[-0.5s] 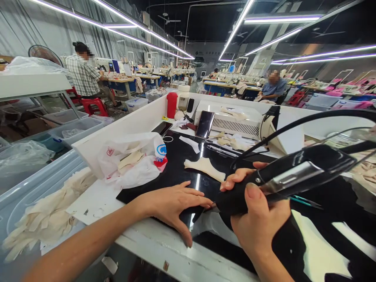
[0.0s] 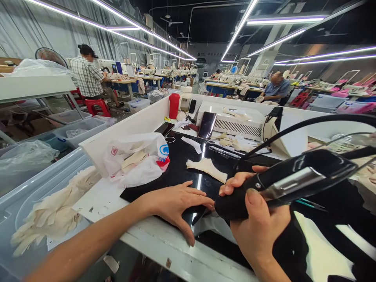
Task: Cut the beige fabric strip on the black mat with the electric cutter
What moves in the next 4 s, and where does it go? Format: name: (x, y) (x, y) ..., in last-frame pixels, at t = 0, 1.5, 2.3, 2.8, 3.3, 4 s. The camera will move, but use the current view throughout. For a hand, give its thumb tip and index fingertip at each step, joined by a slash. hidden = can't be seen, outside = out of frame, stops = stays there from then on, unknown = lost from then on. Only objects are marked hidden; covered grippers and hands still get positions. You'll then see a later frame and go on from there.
black electric cutter: (285, 184) (312, 191) (321, 183) (301, 182) (300, 184) (295, 183)
thin translucent beige-grey fabric strip: (214, 226) (215, 222) (206, 208) stops
left hand: (197, 249)/(221, 210) (197, 239)/(205, 217) (201, 201)/(205, 200) (211, 240)/(218, 211) (210, 243)/(220, 213) (207, 243)/(220, 214)
right hand: (246, 184)/(256, 171) (269, 188)/(277, 172) (272, 179)/(282, 170) (263, 178)/(275, 171) (261, 179)/(272, 178) (259, 180)/(268, 180)

